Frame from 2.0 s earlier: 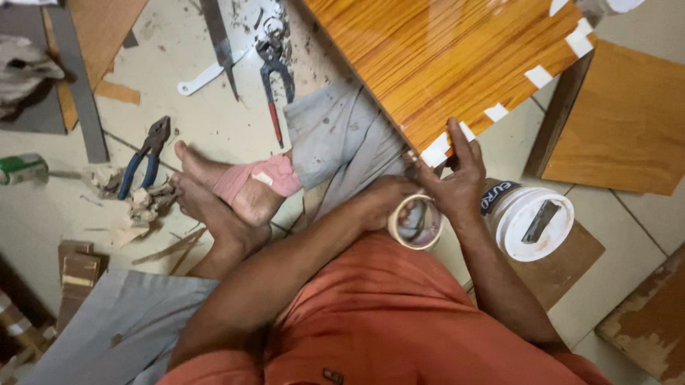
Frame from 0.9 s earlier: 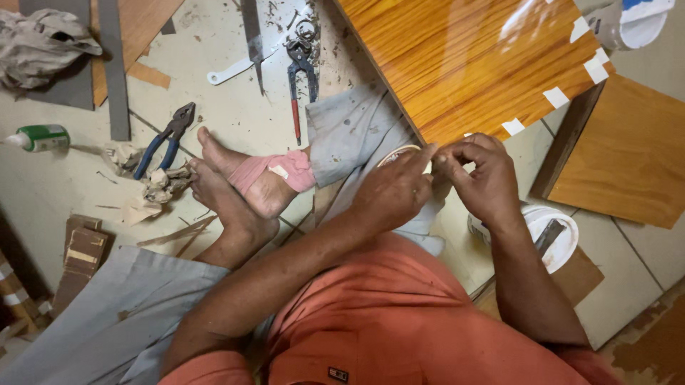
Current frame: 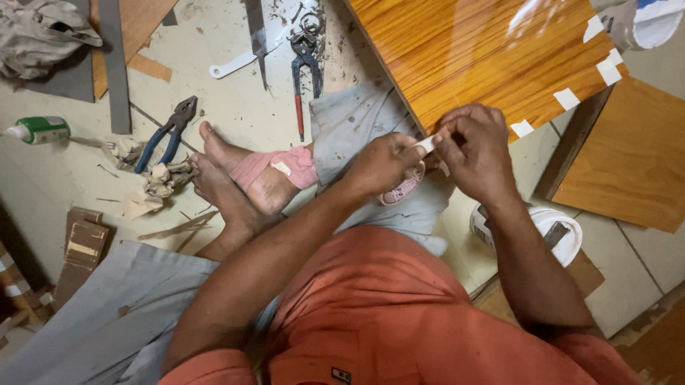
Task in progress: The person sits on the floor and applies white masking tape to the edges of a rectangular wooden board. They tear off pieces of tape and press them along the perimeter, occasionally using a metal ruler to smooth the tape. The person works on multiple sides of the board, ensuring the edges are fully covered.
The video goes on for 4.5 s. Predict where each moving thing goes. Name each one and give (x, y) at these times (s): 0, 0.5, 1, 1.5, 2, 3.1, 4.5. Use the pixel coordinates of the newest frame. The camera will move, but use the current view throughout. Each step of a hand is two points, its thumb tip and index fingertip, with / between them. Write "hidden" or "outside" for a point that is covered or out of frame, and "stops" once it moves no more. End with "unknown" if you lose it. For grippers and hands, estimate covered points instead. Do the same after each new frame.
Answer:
glossy wood-grain board: (487, 56) (486, 56) (483, 49) (486, 53) (486, 46) (488, 46) (481, 31)
roll of white masking tape: (402, 182) (405, 172) (407, 171) (408, 169) (386, 163) (395, 140) (393, 138)
left hand: (423, 152)/(417, 153) (425, 140)/(427, 136) (426, 139)/(424, 149) (422, 136)/(424, 145) (396, 130)/(401, 135) (414, 102)/(418, 105) (409, 103)/(410, 110)
right hand: (437, 137)/(445, 138) (432, 123)/(453, 97) (430, 131)/(453, 97) (427, 136)/(439, 83) (431, 126)/(430, 74) (419, 87)/(438, 81) (409, 101)/(419, 46)

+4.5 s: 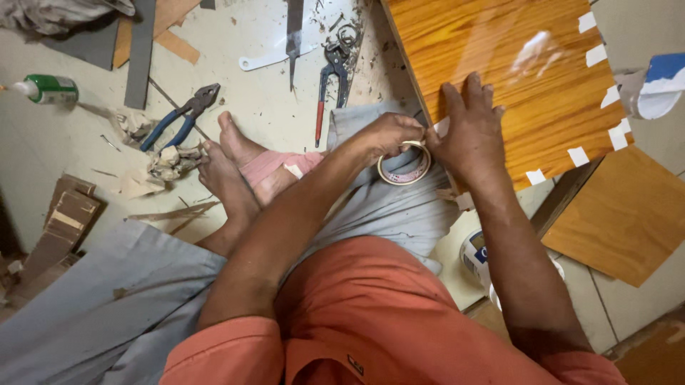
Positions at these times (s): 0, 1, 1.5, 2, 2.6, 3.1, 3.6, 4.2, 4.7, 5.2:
glossy wood-grain board: (508, 83) (503, 54) (501, 69) (512, 82) (518, 87) (511, 85) (504, 81) (510, 80) (517, 74) (520, 76)
roll of white masking tape: (404, 163) (381, 92) (430, 91) (432, 157) (462, 193) (445, 190) (440, 181) (446, 180) (425, 194) (443, 137)
left hand: (425, 133)/(424, 139) (399, 59)/(400, 61) (462, 98)/(439, 77) (442, 168)/(442, 140) (467, 201)/(466, 158) (467, 160)/(467, 159) (458, 153)/(463, 155) (458, 151)/(460, 158) (441, 164)/(443, 171) (463, 155)/(468, 111)
right hand: (428, 133)/(448, 83) (427, 106)/(433, 73) (475, 155)/(478, 112) (477, 183)/(501, 147) (478, 186)/(480, 184) (486, 148)/(498, 140) (480, 142)/(497, 123) (473, 157)/(509, 116) (479, 150)/(510, 116) (479, 137)/(489, 113)

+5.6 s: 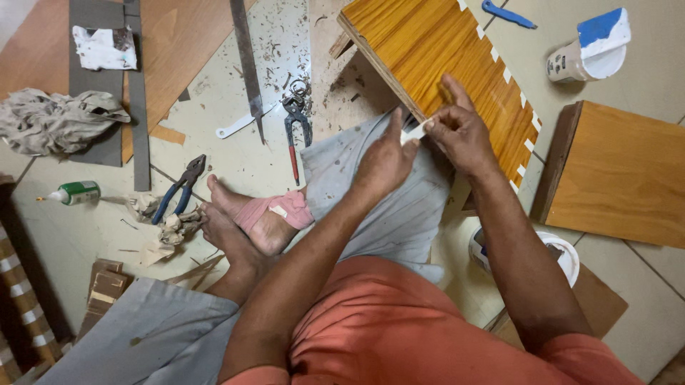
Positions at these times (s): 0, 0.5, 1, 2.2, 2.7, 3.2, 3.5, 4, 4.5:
roll of white masking tape: (407, 139) (403, 122) (405, 124) (392, 151) (363, 122) (392, 112) (384, 96) (384, 99) (378, 114)
left hand: (415, 145)/(395, 113) (418, 115)/(415, 111) (416, 118)/(415, 118) (409, 118)/(411, 127) (372, 124)/(366, 111) (398, 117)/(378, 86) (391, 91)/(389, 85) (391, 93)/(391, 85) (392, 92)/(394, 100)
right hand: (426, 126)/(430, 125) (424, 105)/(441, 94) (424, 107)/(440, 85) (415, 121)/(438, 76) (405, 135)/(430, 75) (403, 98)/(407, 96) (405, 74)/(411, 73) (404, 71)/(417, 54) (392, 90)/(411, 54)

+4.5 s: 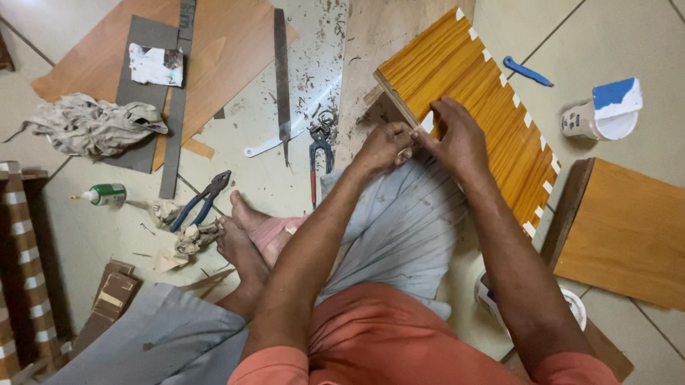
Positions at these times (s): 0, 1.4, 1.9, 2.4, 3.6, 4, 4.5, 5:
glossy wood-grain board: (473, 120) (478, 130) (480, 129) (480, 130) (477, 121) (480, 124) (484, 129) (489, 153)
roll of white masking tape: (400, 153) (353, 158) (374, 151) (382, 130) (398, 136) (399, 140) (344, 140) (368, 140)
left hand: (415, 135)/(416, 142) (364, 154)/(365, 153) (378, 155)/(375, 128) (393, 124)/(385, 109) (392, 105)/(398, 104) (400, 101)/(402, 106) (337, 108)/(341, 107) (373, 104)/(378, 110)
right hand: (416, 134)/(437, 103) (392, 94)/(399, 80) (395, 139)/(400, 122) (406, 112)/(411, 111) (394, 106)/(407, 77) (395, 103)/(406, 78) (392, 103)/(400, 72) (413, 151)/(406, 119)

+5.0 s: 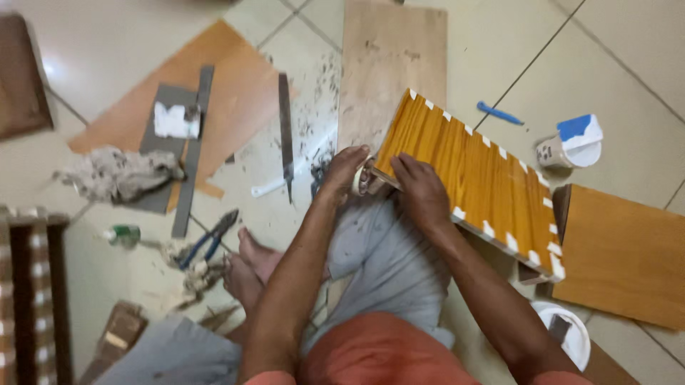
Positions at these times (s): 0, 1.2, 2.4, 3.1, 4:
glossy wood-grain board: (471, 182) (468, 189) (472, 186) (473, 189) (470, 208)
roll of white masking tape: (364, 178) (398, 164) (403, 166) (394, 176) (395, 216)
left hand: (366, 146)/(371, 152) (417, 164)/(402, 155) (414, 171)/(407, 158) (414, 178)/(400, 169) (414, 226)/(400, 209)
right hand: (404, 184)/(395, 156) (429, 243)/(420, 227) (423, 246)/(418, 231) (436, 261)/(455, 235) (486, 210)/(510, 196)

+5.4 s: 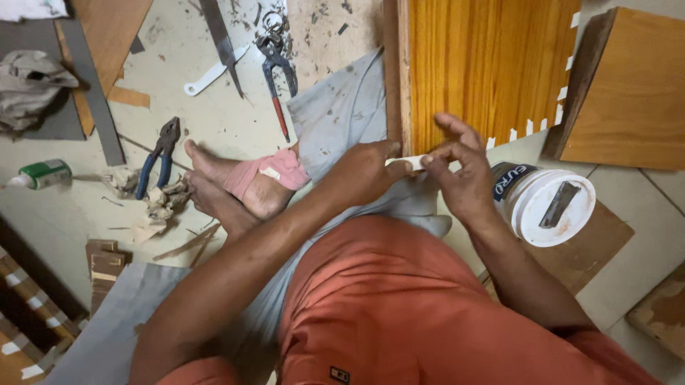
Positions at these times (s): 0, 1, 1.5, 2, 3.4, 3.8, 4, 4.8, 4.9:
glossy wood-grain board: (487, 62) (486, 58) (486, 54) (488, 56) (490, 56) (490, 53) (490, 52) (491, 41) (490, 42)
roll of white masking tape: (398, 166) (373, 174) (376, 175) (364, 178) (383, 125) (369, 139) (365, 140) (359, 88) (374, 91)
left hand: (409, 166)/(400, 157) (404, 158)/(397, 160) (403, 152)/(405, 157) (380, 146)/(379, 156) (400, 118)/(396, 114) (394, 121)/(387, 125) (396, 117)/(396, 120) (367, 92)/(366, 71) (381, 98)/(382, 63)
right hand: (423, 159)/(429, 160) (410, 160)/(439, 109) (405, 156)/(431, 96) (400, 152)/(424, 92) (415, 110)/(441, 100) (405, 115)/(434, 72) (395, 119)/(428, 60) (394, 112)/(416, 47) (401, 103)/(417, 54)

